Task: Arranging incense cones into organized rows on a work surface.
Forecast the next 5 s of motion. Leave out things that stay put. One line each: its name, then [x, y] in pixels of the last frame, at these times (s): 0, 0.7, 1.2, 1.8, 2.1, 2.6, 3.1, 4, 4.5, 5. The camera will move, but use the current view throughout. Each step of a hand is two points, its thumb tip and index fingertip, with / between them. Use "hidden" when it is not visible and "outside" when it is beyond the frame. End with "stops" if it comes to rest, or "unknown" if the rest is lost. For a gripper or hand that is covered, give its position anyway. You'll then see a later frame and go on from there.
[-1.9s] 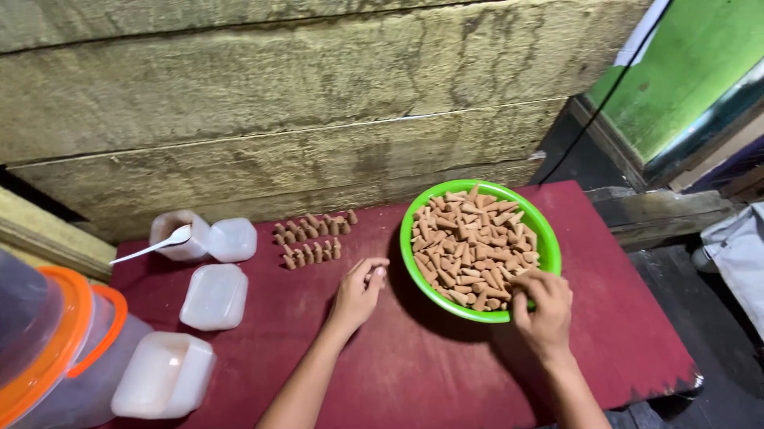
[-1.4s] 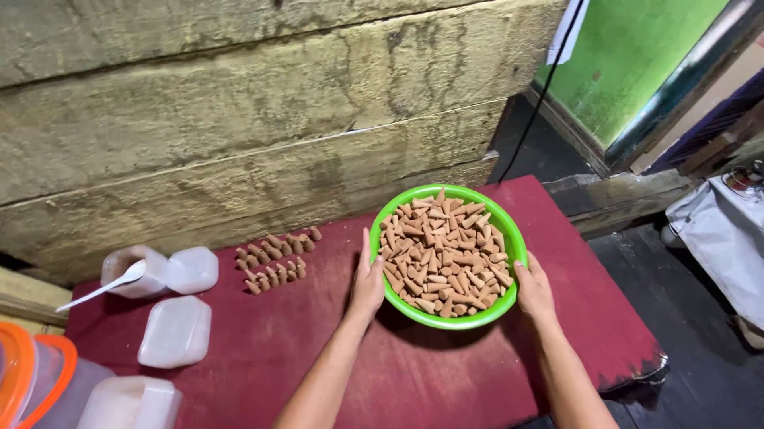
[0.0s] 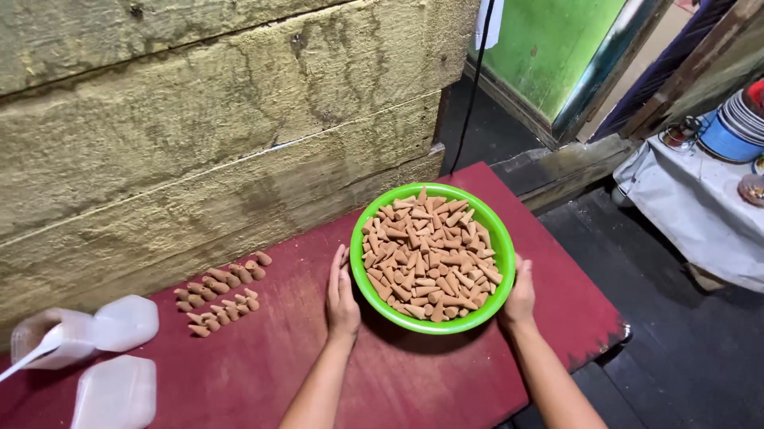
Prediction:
brown incense cone: hidden hidden [357, 236] [227, 348] [182, 351] [194, 340] [192, 340] [194, 348] stops
brown incense cone: hidden hidden hidden [389, 244] [256, 327] [211, 325] [236, 311] [208, 342] stops
left hand: [341, 273]/[341, 247] [402, 239]/[402, 230] [353, 243]/[355, 232] [233, 350]/[234, 336] [186, 353]/[181, 343] [194, 344]/[191, 335] [191, 351]/[190, 338] [190, 351]/[191, 349] [250, 337]/[254, 326] [371, 251]/[378, 242]
right hand: [527, 259]/[497, 249] [523, 255]/[512, 245] [407, 235]/[407, 227] [394, 244]/[395, 232] [263, 328]/[264, 319] [229, 324]/[224, 318] [250, 317]/[237, 303] [263, 345]/[274, 342] [389, 333]/[383, 323] [444, 286]/[445, 272]

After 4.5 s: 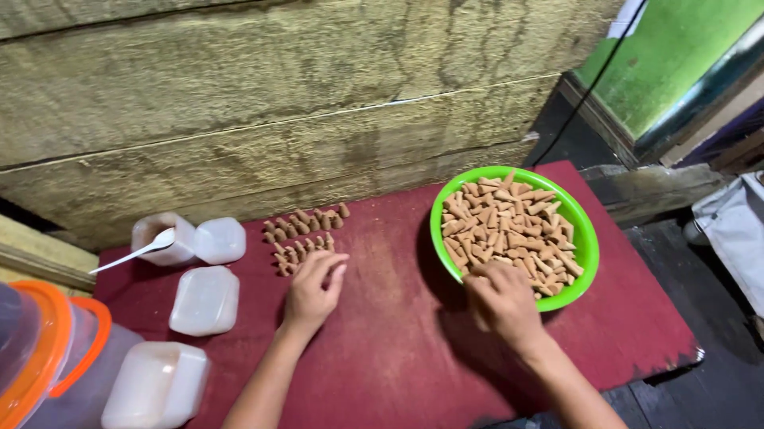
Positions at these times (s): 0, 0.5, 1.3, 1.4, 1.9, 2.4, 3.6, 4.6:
brown incense cone: hidden hidden hidden hidden [442, 210] [346, 296] [298, 257] [307, 263]
brown incense cone: hidden hidden hidden hidden [518, 200] [422, 252] [309, 253] [317, 260]
left hand: [342, 266]/[347, 256] [456, 215]/[463, 209] [464, 207]/[468, 200] [465, 206]/[467, 200] [451, 209]/[452, 204] [355, 297]/[358, 289] [303, 263]/[299, 255] [442, 226]/[445, 222]
right hand: [466, 292]/[463, 280] [525, 261]/[528, 248] [504, 198]/[519, 201] [524, 196]/[536, 195] [516, 198]/[523, 186] [421, 259]/[415, 247] [315, 259]/[321, 251] [557, 236]/[559, 234]

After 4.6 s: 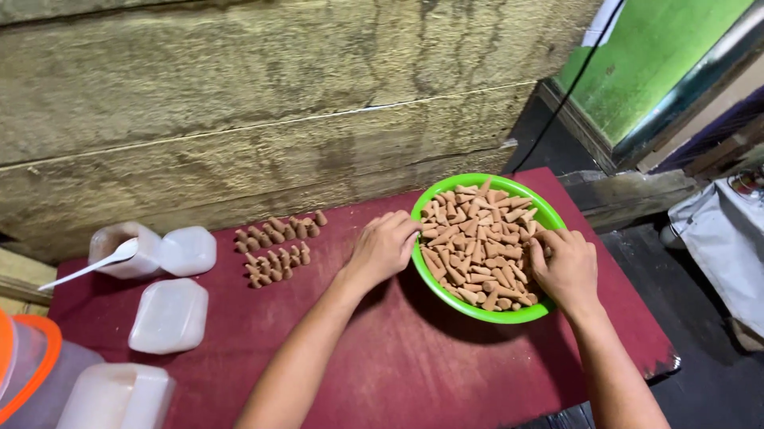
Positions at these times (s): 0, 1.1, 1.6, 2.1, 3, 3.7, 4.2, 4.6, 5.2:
brown incense cone: hidden hidden hidden [469, 217] [282, 284] [293, 261] [292, 262] [297, 272] [297, 272]
brown incense cone: hidden hidden hidden [525, 242] [351, 270] [307, 256] [304, 258] [307, 268] [307, 268]
left hand: [417, 235]/[420, 230] [472, 247]/[466, 245] [525, 299]/[521, 288] [473, 214]/[473, 214] [292, 285]/[290, 277] [299, 267]/[293, 264] [296, 270]/[288, 264] [261, 295]/[265, 299] [382, 265]/[381, 254]
right hand: [533, 244]/[535, 242] [521, 240]/[527, 230] [538, 235]/[534, 226] [522, 240]/[521, 234] [352, 271]/[351, 265] [310, 264]/[310, 259] [306, 268]/[309, 261] [348, 292]/[360, 294] [443, 281]/[439, 252]

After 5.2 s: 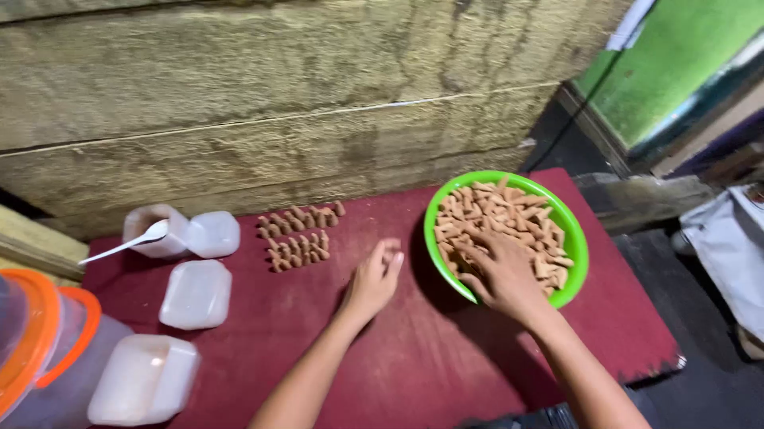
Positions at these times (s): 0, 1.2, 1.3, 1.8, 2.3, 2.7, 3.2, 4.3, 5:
left hand: [399, 255]/[398, 244] [434, 249]/[436, 218] [439, 247]/[441, 218] [396, 237]/[399, 230] [391, 259]/[387, 255] [435, 209]/[440, 195] [518, 245]/[509, 229] [524, 235]/[529, 223] [499, 212]/[503, 208]
right hand: [459, 272]/[456, 244] [484, 244]/[479, 228] [496, 245]/[487, 224] [488, 269]/[509, 224] [486, 211]/[491, 190] [553, 232]/[554, 213] [568, 232]/[555, 211] [571, 239]/[559, 209] [572, 238]/[558, 213]

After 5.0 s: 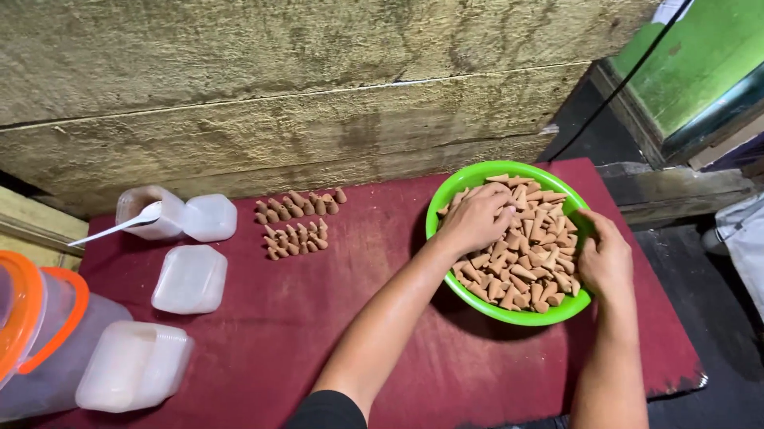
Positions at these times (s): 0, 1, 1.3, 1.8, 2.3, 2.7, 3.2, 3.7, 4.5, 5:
brown incense cone: hidden hidden hidden hidden hidden hidden hidden [461, 207] [285, 278] [269, 265]
brown incense cone: hidden hidden hidden hidden hidden hidden hidden [524, 193] [344, 269] [293, 259]
left hand: [511, 210]/[517, 204] [506, 214]/[517, 207] [515, 223]/[512, 225] [532, 190]/[532, 193] [521, 191]/[520, 189] [489, 199]/[488, 197] [475, 207]/[474, 205] [469, 205]/[471, 203] [295, 274]/[297, 272] [267, 265]/[268, 261]
right hand: [592, 241]/[579, 212] [594, 243]/[571, 219] [590, 238]/[571, 217] [587, 238]/[567, 220] [588, 239]/[567, 221] [588, 239]/[580, 219] [510, 208]/[501, 200] [523, 204]/[525, 189] [343, 277]/[340, 267] [296, 265]/[292, 257]

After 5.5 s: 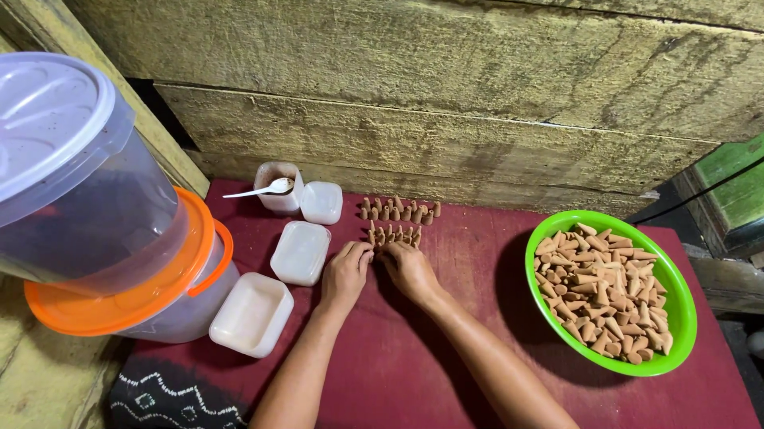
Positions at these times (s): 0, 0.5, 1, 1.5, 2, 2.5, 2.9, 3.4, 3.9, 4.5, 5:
left hand: [372, 252]/[372, 250] [371, 255]/[369, 248] [371, 260]/[366, 255] [371, 259]/[368, 253] [371, 263]/[365, 252] [364, 255]/[359, 265] [415, 260]/[430, 257] [562, 264]/[566, 252] [556, 264]/[562, 254] [568, 256]/[573, 249] [569, 256]/[573, 250]
right hand: [381, 261]/[379, 254] [381, 263]/[383, 251] [383, 261]/[386, 255] [381, 259]/[379, 253] [383, 260]/[383, 249] [423, 288]/[434, 293] [555, 328]/[545, 322] [647, 330]/[651, 313] [641, 331]/[647, 313] [600, 319]/[602, 287] [603, 261]/[597, 244]

